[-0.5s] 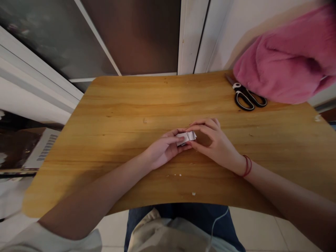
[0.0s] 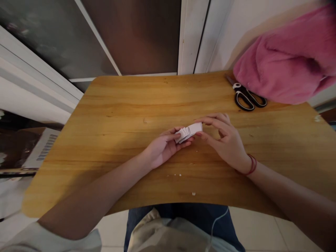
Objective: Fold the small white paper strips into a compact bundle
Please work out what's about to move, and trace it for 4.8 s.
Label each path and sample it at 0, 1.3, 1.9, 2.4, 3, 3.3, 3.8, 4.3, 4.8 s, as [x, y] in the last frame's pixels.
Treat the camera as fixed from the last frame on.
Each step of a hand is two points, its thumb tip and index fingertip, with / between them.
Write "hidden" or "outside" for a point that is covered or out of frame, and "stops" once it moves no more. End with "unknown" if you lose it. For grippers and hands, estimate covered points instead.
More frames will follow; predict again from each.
left hand: [182, 135]/[186, 129] [185, 137]/[189, 130] [183, 136]/[187, 130] [183, 133]/[189, 130] [185, 138]/[189, 131] [184, 137]/[189, 130] [179, 133]/[184, 127] [180, 128]/[191, 129] [179, 129]/[189, 127]
right hand: [197, 132]/[194, 123] [188, 142]/[186, 130] [192, 137]/[192, 129] [202, 128]/[201, 118] [190, 141]/[188, 129] [192, 138]/[190, 131] [198, 131]/[195, 124] [198, 131]/[196, 123] [201, 128]/[198, 121]

